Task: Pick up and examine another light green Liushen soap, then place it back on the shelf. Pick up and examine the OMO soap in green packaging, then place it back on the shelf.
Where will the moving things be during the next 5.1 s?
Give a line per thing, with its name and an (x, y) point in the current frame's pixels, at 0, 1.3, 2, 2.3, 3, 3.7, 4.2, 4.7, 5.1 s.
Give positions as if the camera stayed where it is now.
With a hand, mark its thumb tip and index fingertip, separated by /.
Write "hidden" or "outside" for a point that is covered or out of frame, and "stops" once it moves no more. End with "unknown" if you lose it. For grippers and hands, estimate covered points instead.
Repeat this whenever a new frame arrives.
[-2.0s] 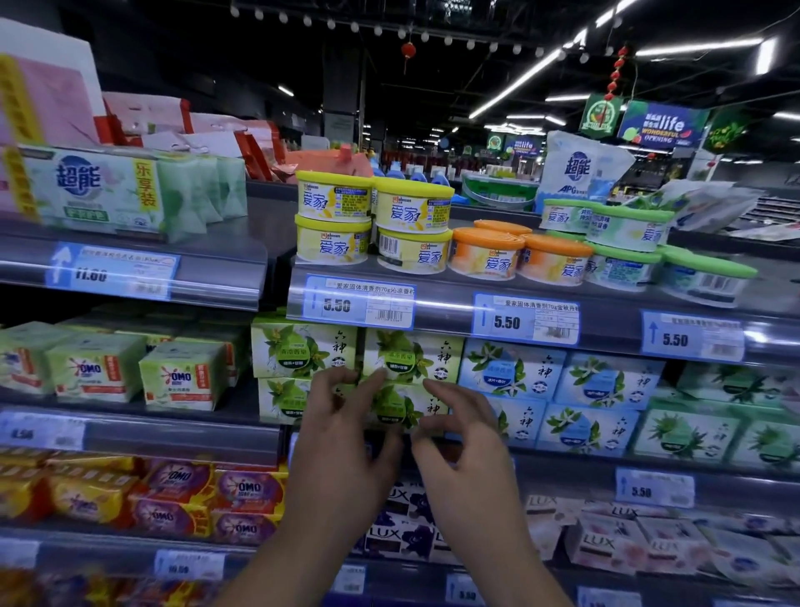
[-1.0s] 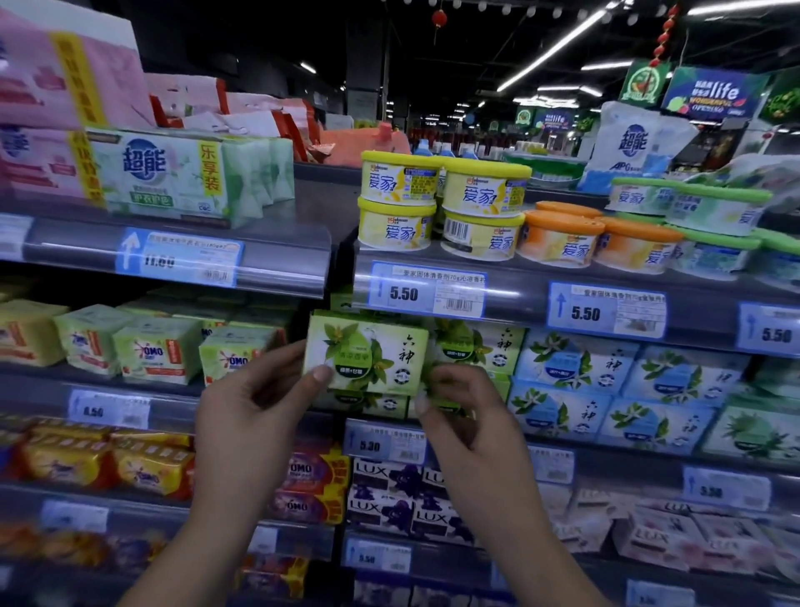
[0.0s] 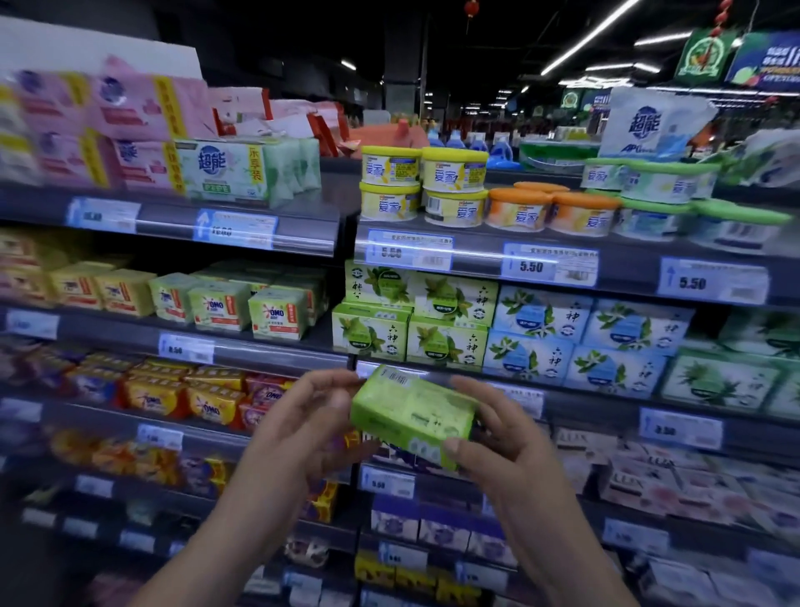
light green Liushen soap box: (412, 415) (311, 353) (368, 293) stops
green OMO soap bar: (278, 313) (278, 313) (278, 313) (278, 313) (278, 312) (190, 345) (128, 395) (108, 401) (132, 379)
left hand: (356, 399)/(360, 389) (270, 343)/(279, 345) (339, 305)/(332, 286) (345, 303)/(338, 287) (257, 330)/(251, 303) (171, 332)/(184, 316) (57, 390)/(136, 348) (87, 426)/(98, 384) (92, 411)/(113, 344)
right hand: (429, 441)/(447, 380) (342, 342)/(363, 357) (392, 323)/(405, 284) (394, 331)/(405, 290) (274, 342)/(300, 298) (193, 336)/(227, 332) (116, 400)/(169, 363) (101, 386)/(124, 385) (112, 415)/(168, 360)

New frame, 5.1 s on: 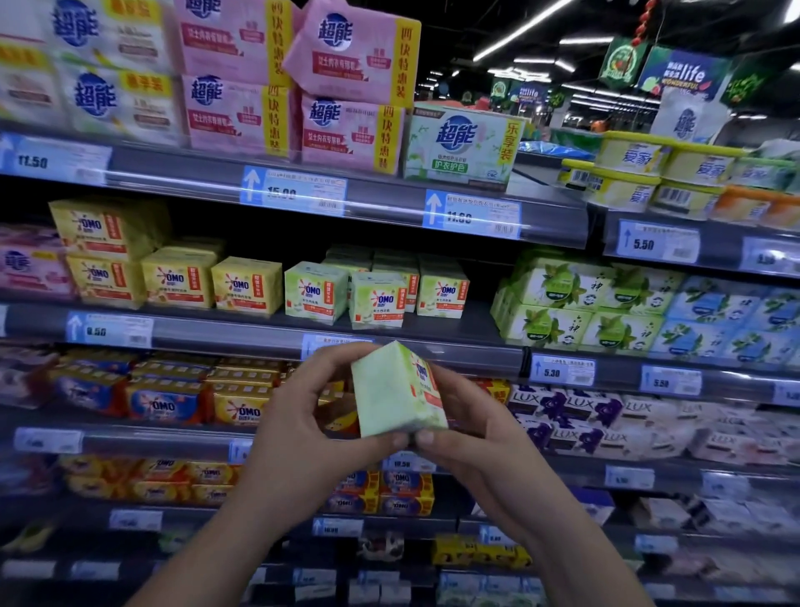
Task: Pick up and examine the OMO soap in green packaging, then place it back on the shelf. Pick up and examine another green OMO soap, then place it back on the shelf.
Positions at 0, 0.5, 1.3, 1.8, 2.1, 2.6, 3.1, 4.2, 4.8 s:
green OMO soap bar: (399, 393) (394, 378) (448, 317) (453, 306) stops
green OMO soap bar: (378, 299) (378, 299) (378, 299) (378, 299) (378, 299) (382, 291) (383, 359) (369, 378) (405, 387)
left hand: (406, 437)/(385, 355) (408, 424)/(384, 351) (437, 326)/(433, 295) (427, 335)/(438, 315) (435, 339)/(437, 300) (379, 321)/(367, 288) (362, 347)/(355, 315) (377, 400)/(361, 359) (409, 426)/(389, 330)
right hand: (409, 439)/(410, 367) (408, 422)/(420, 374) (464, 329)/(468, 323) (463, 336)/(471, 302) (472, 331)/(479, 295) (399, 332)/(403, 277) (377, 396)/(403, 323) (374, 410)/(383, 353) (429, 354)/(371, 390)

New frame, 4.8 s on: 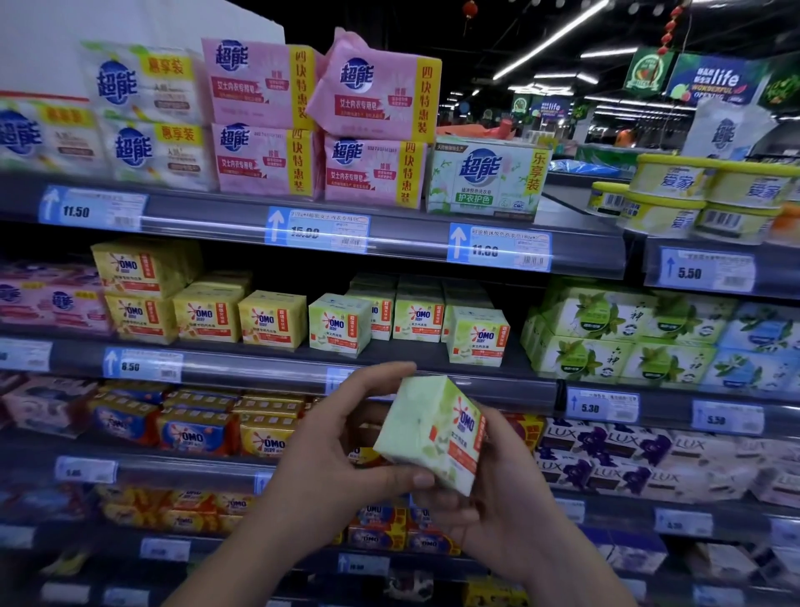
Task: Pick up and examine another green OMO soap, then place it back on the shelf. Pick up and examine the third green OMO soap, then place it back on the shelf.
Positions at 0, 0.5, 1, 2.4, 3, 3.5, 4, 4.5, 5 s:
green OMO soap bar: (431, 432) (404, 403) (419, 334) stops
green OMO soap bar: (340, 323) (340, 323) (340, 323) (344, 326) (366, 393) (368, 410) (408, 399) (362, 392) (345, 357)
left hand: (437, 480)/(414, 372) (384, 399)/(395, 392) (401, 355)/(395, 317) (340, 332)/(323, 305) (355, 426)/(350, 358) (360, 434)/(354, 371) (391, 422)/(373, 348) (321, 384)/(346, 370) (342, 364)/(324, 335)
right hand: (457, 396)/(396, 434) (466, 375)/(415, 400) (435, 340)/(436, 321) (362, 348)/(366, 316) (378, 396)/(386, 350) (373, 425)/(396, 352) (438, 384)/(384, 388) (384, 410)/(382, 368) (361, 372)/(351, 352)

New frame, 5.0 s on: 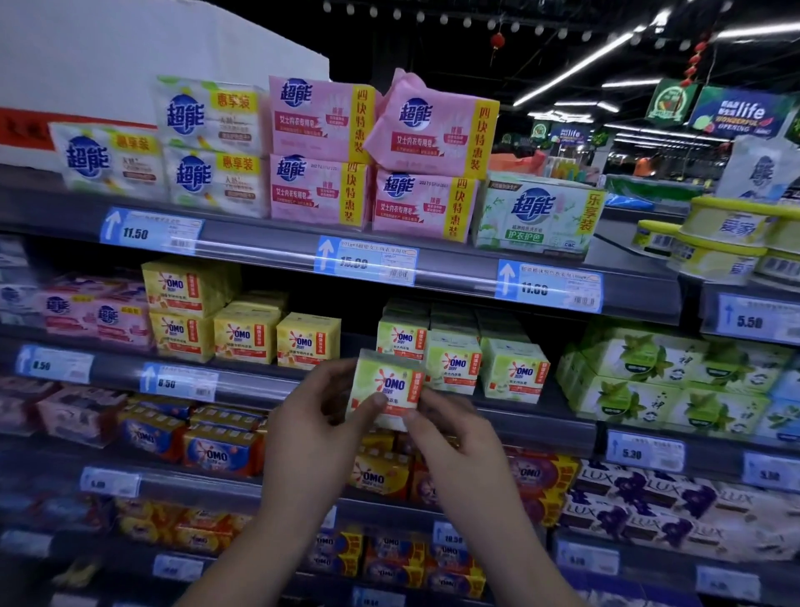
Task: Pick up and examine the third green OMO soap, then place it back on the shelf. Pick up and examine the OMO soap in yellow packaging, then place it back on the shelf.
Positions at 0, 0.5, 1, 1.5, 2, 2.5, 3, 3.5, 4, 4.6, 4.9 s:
green OMO soap bar: (385, 389) (384, 345) stops
yellow OMO soap bar: (309, 340) (309, 340) (309, 340) (303, 334) (281, 372) (297, 393) (308, 394) (317, 388) (304, 377) (312, 341) (319, 339)
left hand: (382, 396)/(366, 366) (372, 361)/(365, 343) (301, 374)/(285, 330) (284, 357)/(282, 317) (243, 371)/(258, 346) (256, 389)/(281, 367) (265, 395)/(291, 358) (276, 431)/(285, 351) (260, 388)/(259, 369) (285, 363)/(289, 326) (291, 370)/(295, 327)
right hand: (403, 407)/(394, 386) (388, 370)/(407, 327) (355, 392)/(352, 360) (306, 377)/(307, 333) (277, 379)/(305, 374) (317, 395)/(334, 392) (341, 404)/(341, 380) (329, 403)/(356, 353) (323, 397)/(324, 356) (310, 359)/(322, 329) (314, 365)/(334, 334)

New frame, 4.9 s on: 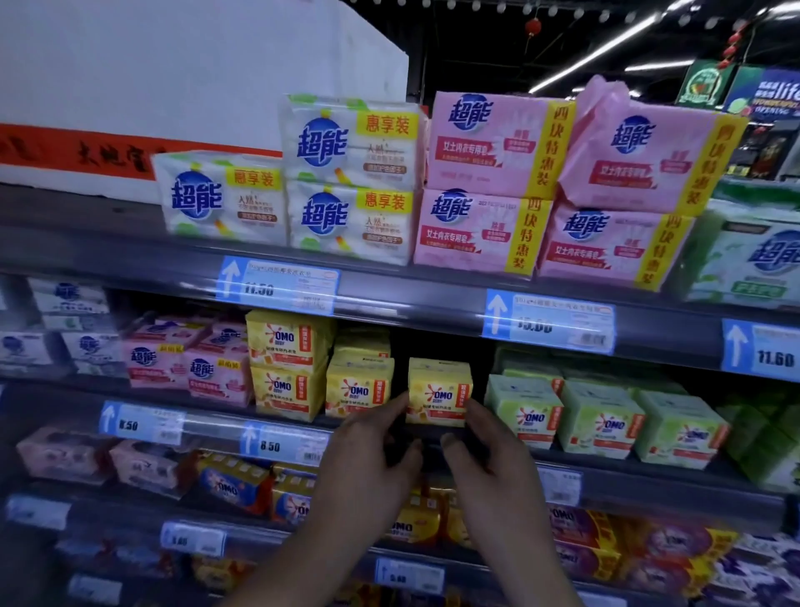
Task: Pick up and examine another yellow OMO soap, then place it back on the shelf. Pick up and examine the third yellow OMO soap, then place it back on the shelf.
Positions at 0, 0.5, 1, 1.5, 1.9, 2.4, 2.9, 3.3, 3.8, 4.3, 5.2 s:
yellow OMO soap bar: (359, 384) (362, 385) (392, 440) (446, 521) (481, 536) (419, 519) (402, 463) (366, 388) (363, 386) (362, 379) (362, 379)
yellow OMO soap bar: (285, 339) (285, 339) (285, 339) (285, 339) (285, 339) (285, 339) (285, 339) (285, 339) (285, 339) (276, 359) (213, 487)
left hand: (419, 436)/(416, 381) (363, 444)/(336, 372) (380, 451)/(365, 406) (452, 558)/(425, 475) outside/(441, 446) (404, 497)/(414, 482) (377, 465)/(358, 443) (341, 425)/(333, 377) (324, 423)/(326, 378) (256, 376)/(245, 359) (177, 481)/(218, 447)
right hand: (447, 431)/(459, 387) (379, 429)/(390, 374) (405, 447)/(428, 442) (496, 532)/(480, 482) (505, 547)/(500, 482) outside/(470, 480) (435, 493)/(441, 470) (383, 429)/(385, 384) (384, 414)/(384, 382) (303, 383)/(297, 362) (261, 432)/(242, 455)

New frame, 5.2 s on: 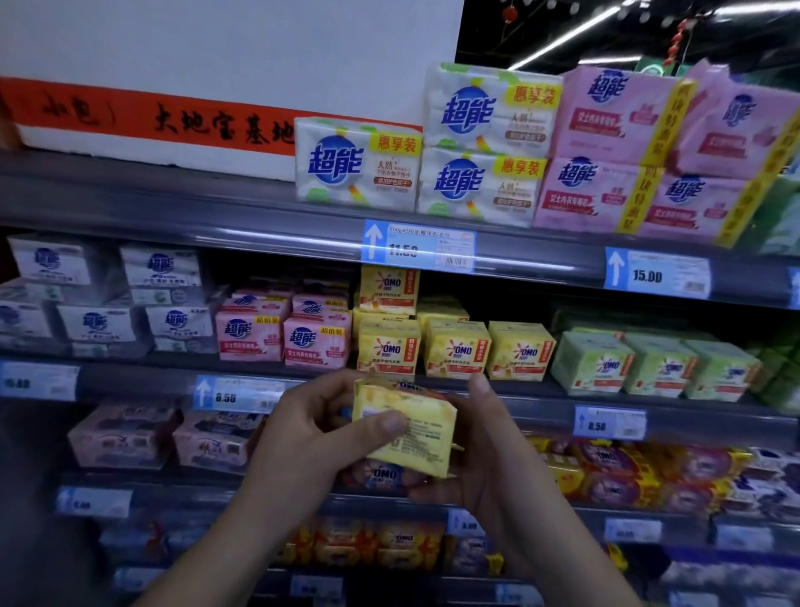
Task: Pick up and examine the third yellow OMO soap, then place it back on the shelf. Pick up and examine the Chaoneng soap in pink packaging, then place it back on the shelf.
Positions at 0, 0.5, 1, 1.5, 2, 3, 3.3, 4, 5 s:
yellow OMO soap bar: (402, 428) (406, 396) (432, 388) (414, 319) (396, 300) stops
pink Chaoneng soap bar: (316, 340) (316, 340) (316, 340) (316, 340) (316, 340) (330, 383) (354, 394) (385, 405) (369, 396)
left hand: (393, 419)/(394, 394) (386, 402)/(390, 361) (421, 415)/(393, 356) (382, 324)/(377, 294) (357, 344)/(360, 299) (294, 367)/(291, 321) (340, 425)/(328, 360) (384, 453)/(366, 361) (383, 450)/(334, 329)
right hand: (456, 373)/(399, 405) (421, 441)/(454, 357) (472, 400)/(460, 384) (439, 339)/(437, 312) (433, 347)/(433, 316) (308, 422)/(353, 327) (342, 437)/(376, 345) (415, 391)/(366, 389) (405, 397)/(373, 388)

